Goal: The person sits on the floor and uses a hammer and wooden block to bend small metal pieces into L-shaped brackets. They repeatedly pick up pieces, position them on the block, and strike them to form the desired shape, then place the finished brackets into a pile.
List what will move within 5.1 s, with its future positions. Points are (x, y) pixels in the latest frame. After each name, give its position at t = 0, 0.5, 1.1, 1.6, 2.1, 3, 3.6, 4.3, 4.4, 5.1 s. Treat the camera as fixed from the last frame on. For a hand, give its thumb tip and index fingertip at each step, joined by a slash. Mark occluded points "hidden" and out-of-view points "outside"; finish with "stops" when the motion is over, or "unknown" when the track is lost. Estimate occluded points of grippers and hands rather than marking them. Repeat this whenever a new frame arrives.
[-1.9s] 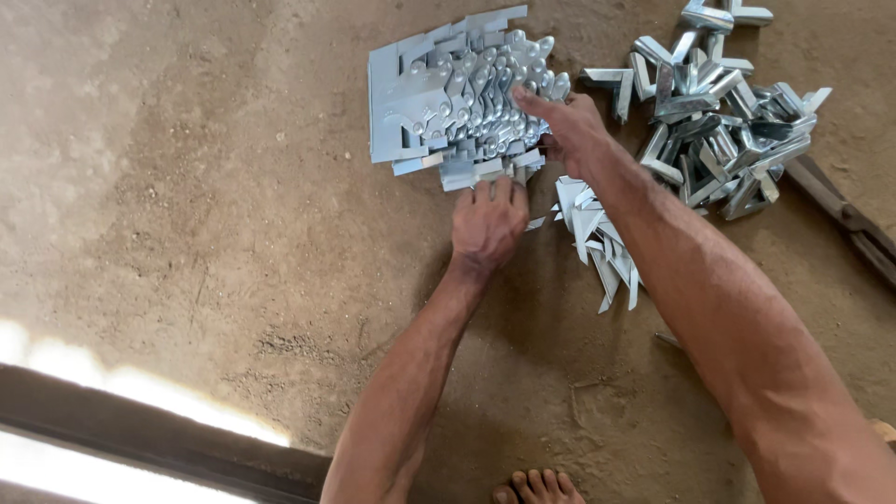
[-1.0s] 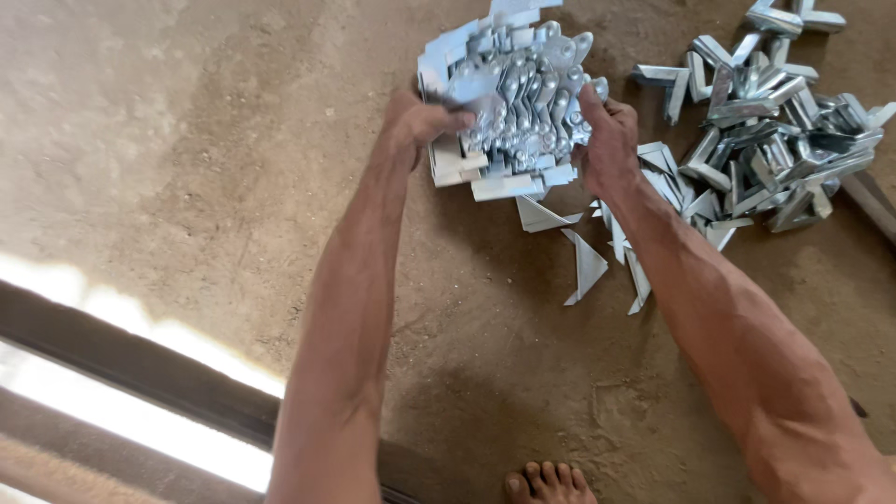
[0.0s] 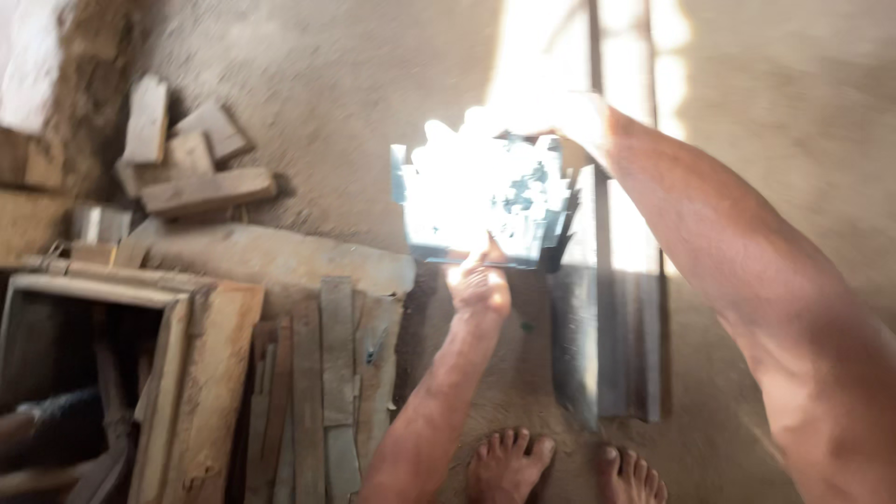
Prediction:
large stack of embossed metal plates: (483, 193) (486, 211) (489, 219) stops
wooden mallet: hidden hidden hidden outside outside outside (694, 429) (726, 464) stops
left hand: (486, 218)/(460, 201) (487, 250)/(465, 249) (589, 414)/(583, 389) (550, 451)/(562, 421) (549, 373)/(555, 355) (481, 282)/(491, 232) (476, 265)/(494, 209) (487, 287)/(475, 234) (489, 288)/(477, 230) (488, 275)/(478, 254)
right hand: (496, 124)/(512, 124) (531, 136)/(528, 123) (618, 448)/(624, 432) (537, 466)/(533, 444) outside/(586, 502) (539, 442)/(543, 430) (669, 494)/outside (688, 472)/(705, 468) (680, 473)/(694, 466) (667, 482)/(679, 471)

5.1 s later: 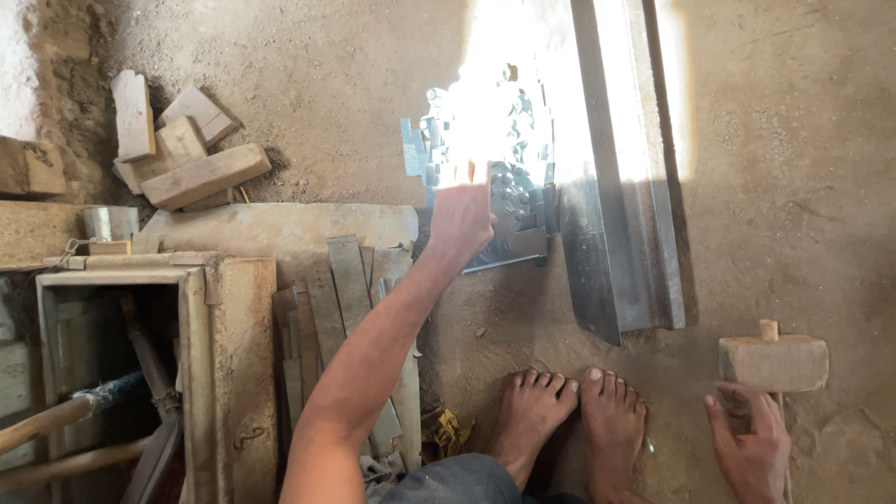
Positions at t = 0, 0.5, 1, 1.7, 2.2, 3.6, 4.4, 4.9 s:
wooden mallet: (773, 371) (773, 371) (773, 371) (773, 371) (773, 371) (773, 371) (772, 385) (699, 261)
small bunch of embossed metal plates: (504, 217) (511, 226) (509, 233) (723, 271) (674, 271) (720, 281) (520, 247) (550, 243)
left hand: (495, 219)/(481, 199) (494, 235)/(482, 186) (495, 234)/(473, 200) (663, 252)/(666, 213) (670, 287)/(702, 169) (673, 399)/(673, 354) (543, 260)/(534, 250) (564, 258)/(562, 244)
right hand: (712, 399)/(723, 387) (709, 397)/(720, 385) (707, 395)/(716, 383) (697, 299)/(711, 278) (668, 318)/(678, 307) (710, 318)/(694, 309) (759, 452)/(782, 453) (718, 367)/(686, 379)

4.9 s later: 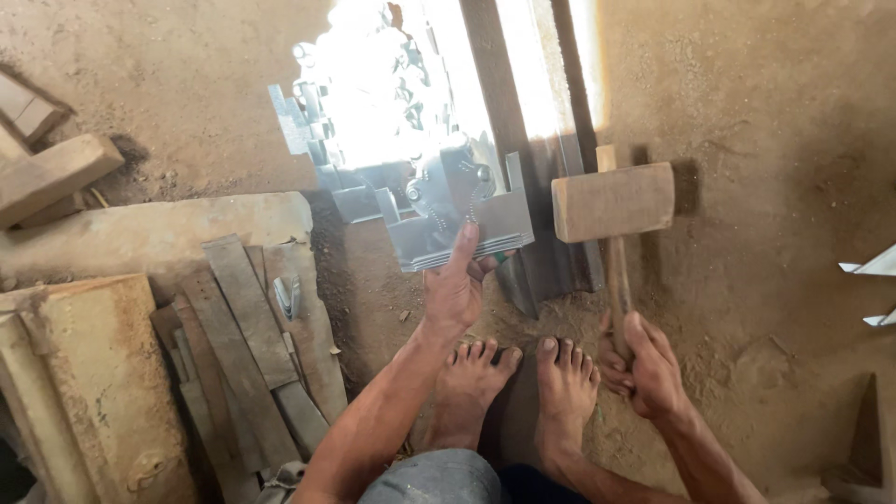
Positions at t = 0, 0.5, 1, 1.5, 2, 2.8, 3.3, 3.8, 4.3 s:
wooden mallet: (613, 213) (652, 191) (866, 176) (707, 274) (845, 185) (614, 208) (857, 434) (662, 240) (738, 209)
small bunch of embossed metal plates: (455, 213) (446, 219) (447, 221) (446, 221) (448, 217) (482, 286) (487, 278) stops
left hand: (470, 228)/(469, 211) (467, 228)/(475, 211) (467, 226)/(471, 210) (467, 227)/(463, 208) (467, 227)/(466, 213) (480, 243)/(500, 199) (481, 239)/(503, 200) (484, 239)/(508, 199) (475, 237)/(489, 199)
right hand: (634, 319)/(606, 334) (666, 312)/(647, 314) (711, 327)/(694, 328) (678, 352)/(667, 335) (662, 311)/(657, 310) (639, 309)/(612, 328) (707, 361)/(681, 361) (683, 330)/(666, 333) (678, 321)/(669, 333)

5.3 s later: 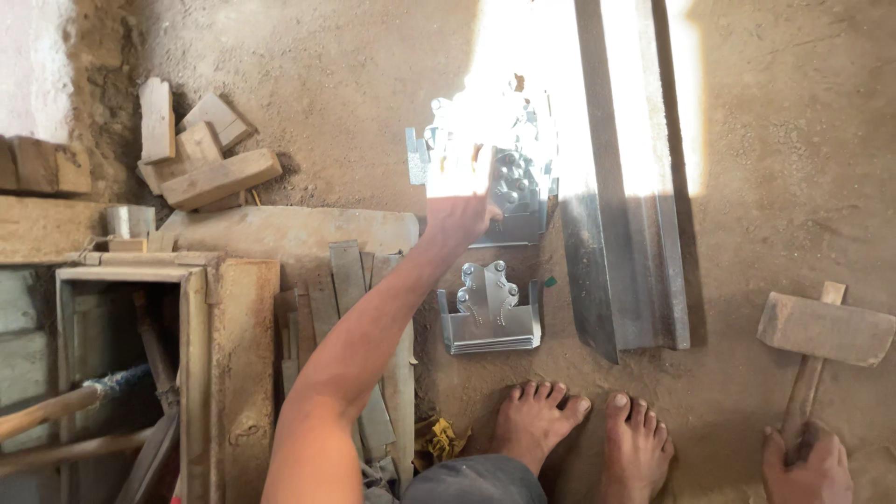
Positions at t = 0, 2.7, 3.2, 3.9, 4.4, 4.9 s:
wooden mallet: (822, 339) hidden (845, 323) (845, 323) (814, 334) (747, 281)
small bunch of embossed metal plates: hidden hidden (700, 306) (651, 290) (518, 239) (537, 235)
left hand: (503, 218)/(479, 144) (646, 241)/(680, 173) (658, 314)/(697, 200) (651, 350)/(655, 337) (535, 244)/(537, 243) (554, 256)/(556, 241)

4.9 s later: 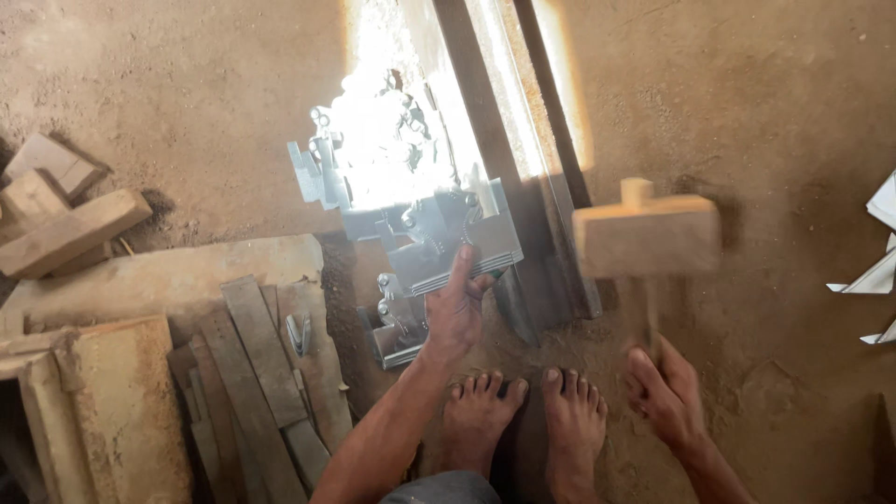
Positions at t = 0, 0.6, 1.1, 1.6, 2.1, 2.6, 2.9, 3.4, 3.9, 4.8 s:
wooden mallet: (647, 248) (857, 307) (854, 361) (610, 220) (710, 260) (656, 240) (576, 232) (566, 258) (713, 178) (678, 266)
small bunch of embossed metal plates: (451, 238) (452, 239) (452, 239) (449, 238) (450, 239) (489, 282) (482, 289) (473, 289) (478, 287) (415, 321)
left hand: (470, 256)/(470, 240) (466, 253)/(468, 240) (465, 252)/(471, 240) (468, 253)/(465, 237) (467, 252)/(464, 238) (471, 269)/(462, 256) (466, 262)/(490, 221) (466, 259)/(491, 221) (464, 262)/(487, 227) (422, 350)/(424, 350)
right hand: (642, 349)/(626, 348) (779, 385)/(733, 388) (691, 328)/(673, 326) (661, 335)/(652, 312) (644, 324)/(640, 323) (666, 337)/(649, 351) (618, 325)/(598, 344) (641, 342)/(629, 337) (688, 321)/(664, 341) (593, 354)/(610, 351)

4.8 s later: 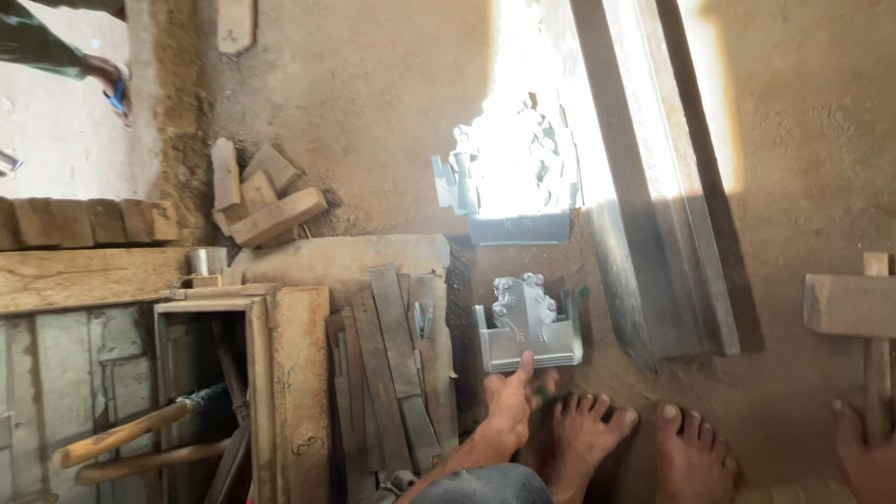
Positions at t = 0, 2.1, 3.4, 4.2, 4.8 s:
wooden mallet: (865, 315) hidden (860, 309) (834, 309) outside
small bunch of embossed metal plates: hidden (732, 265) (663, 290) (576, 252) (575, 248)
left hand: (532, 359)/(533, 361) (693, 274)/(718, 199) (669, 326)/(679, 324) (584, 264)/(581, 249) (590, 262)/(592, 250)
right hand: (730, 403)/(754, 404) (723, 346)/(731, 351) (692, 338)/(667, 347) (789, 415)/(790, 415) outside

